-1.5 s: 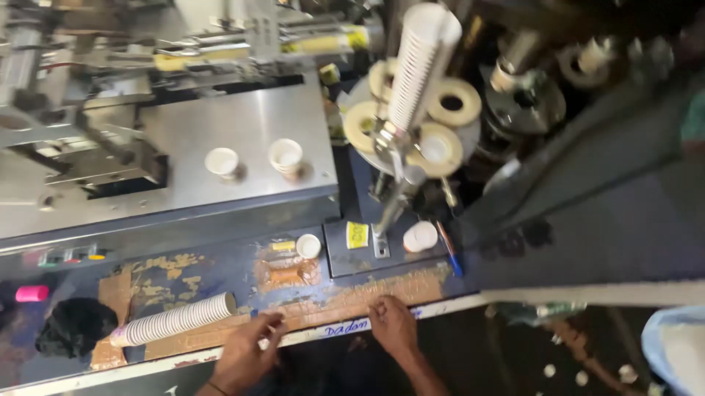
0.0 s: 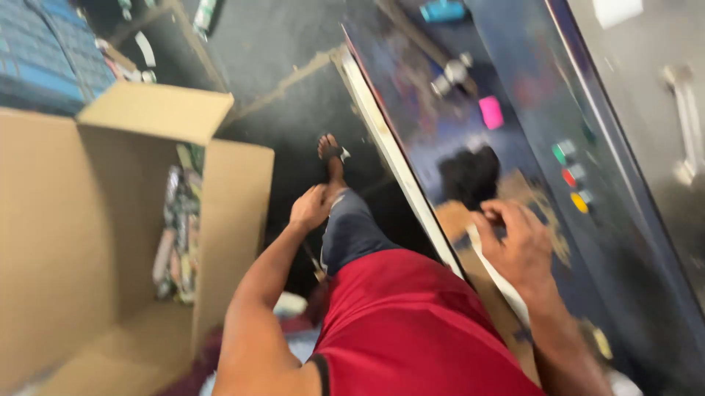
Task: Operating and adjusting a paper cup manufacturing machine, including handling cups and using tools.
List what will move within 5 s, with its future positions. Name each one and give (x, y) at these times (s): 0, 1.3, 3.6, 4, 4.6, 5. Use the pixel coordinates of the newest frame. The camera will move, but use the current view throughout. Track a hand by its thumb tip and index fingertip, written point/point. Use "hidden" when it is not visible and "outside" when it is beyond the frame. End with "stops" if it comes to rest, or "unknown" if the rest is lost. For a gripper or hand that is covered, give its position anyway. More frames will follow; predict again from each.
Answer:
blue-handled T-shaped hex key: (443, 11) outside hidden hidden outside outside
left hand: (331, 199)/(327, 188) outside outside outside outside unknown
right hand: (474, 213)/(486, 209) outside unknown

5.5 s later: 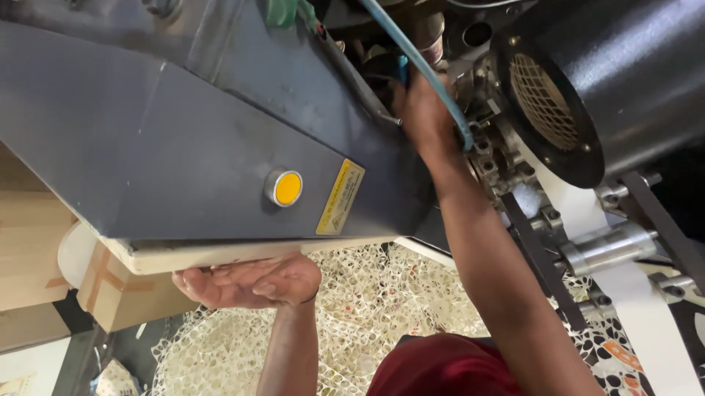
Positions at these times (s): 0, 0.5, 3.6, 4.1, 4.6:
blue-handled T-shaped hex key: (402, 69) (425, 191) hidden outside outside
left hand: (257, 279)/(192, 268) (267, 281)/(197, 269) (583, 188)/(567, 183) outside outside
right hand: (393, 85)/(410, 65) (414, 192)/(435, 179) unknown

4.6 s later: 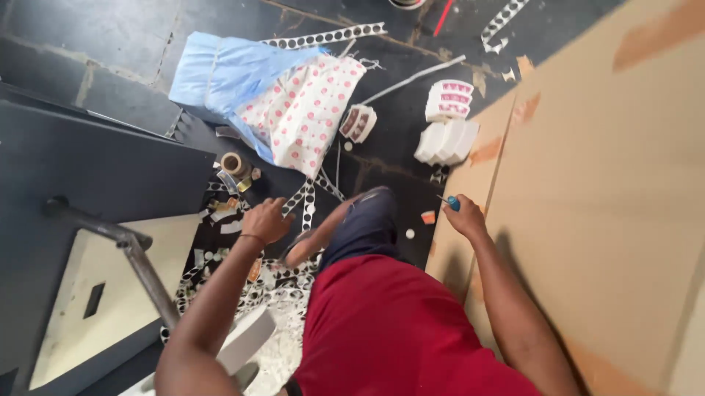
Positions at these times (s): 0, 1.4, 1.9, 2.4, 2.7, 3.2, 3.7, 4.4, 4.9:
blue-handled T-shaped hex key: (452, 202) outside outside outside outside outside stops
left hand: (294, 216)/(284, 202) (240, 29)/(241, 38) outside outside outside outside outside outside outside
right hand: (444, 202)/(454, 201) outside outside outside outside outside outside outside outside

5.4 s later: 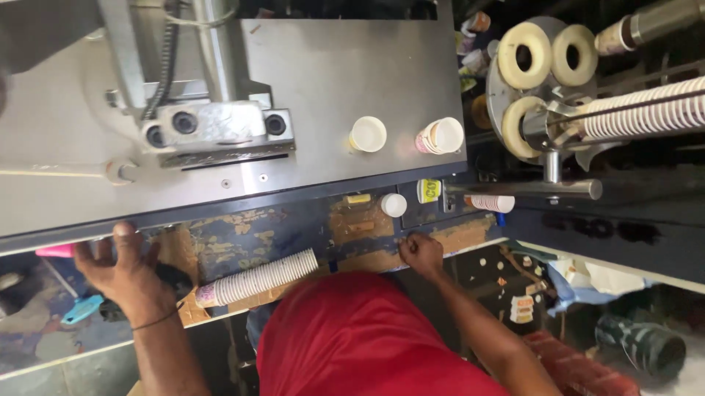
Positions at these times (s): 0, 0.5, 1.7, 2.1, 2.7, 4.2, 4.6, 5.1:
left hand: (125, 228)/(77, 235) (123, 229)/(99, 239) (108, 237)/(118, 229) (109, 235)/(121, 228) (111, 236)/(123, 227) (122, 232)/(113, 227) stops
right hand: (401, 241)/(411, 247) (402, 238)/(412, 245) (402, 239)/(413, 248) (402, 239)/(412, 247) (402, 239)/(413, 247) (426, 218)/(439, 216) (399, 161)/(408, 158) (339, 38)/(349, 45)

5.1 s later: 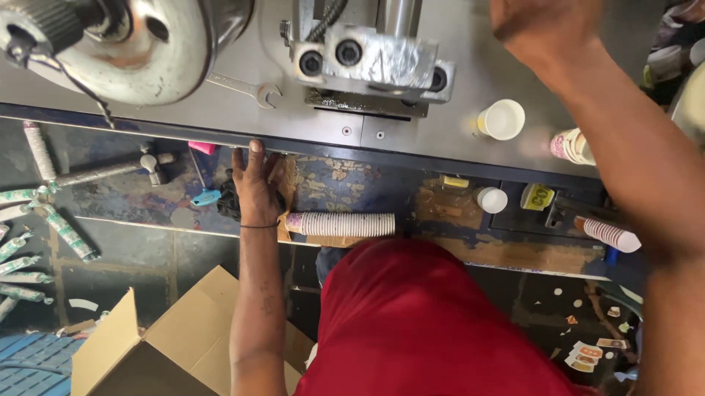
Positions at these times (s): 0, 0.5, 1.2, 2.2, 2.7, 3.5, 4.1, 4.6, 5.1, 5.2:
short stack of pink-printed paper cups: (571, 146) (571, 146) (506, 120) hidden hidden hidden hidden hidden hidden hidden
white paper cup: (491, 199) (491, 199) (491, 199) (410, 182) stops
left hand: (254, 146)/(239, 142) (250, 147)/(243, 137) (248, 145)/(243, 139) (242, 144)/(240, 139) (244, 145)/(244, 139) (244, 146)/(244, 143) (246, 146)/(249, 147) (244, 148)/(251, 149) (244, 151)/(255, 158) (244, 151)/(256, 157)
right hand: (509, 4)/(518, 14) (543, 149)/(566, 148) (486, 136)/(523, 99) (407, 201)/(410, 165) (491, 222)/(508, 214) (492, 219)/(498, 231) stops

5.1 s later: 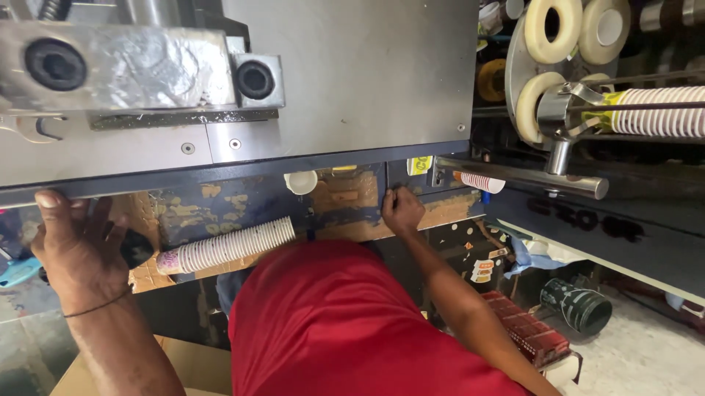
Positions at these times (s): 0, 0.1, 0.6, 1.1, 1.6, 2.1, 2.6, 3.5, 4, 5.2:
left hand: (41, 201)/(73, 201) (41, 201)/(73, 201) (41, 203)/(79, 187) (40, 200)/(73, 181) (38, 198)/(77, 180) (35, 198)/(83, 180) (9, 190)/(16, 199) outside (9, 186)/(5, 186) (21, 189)/(17, 172)

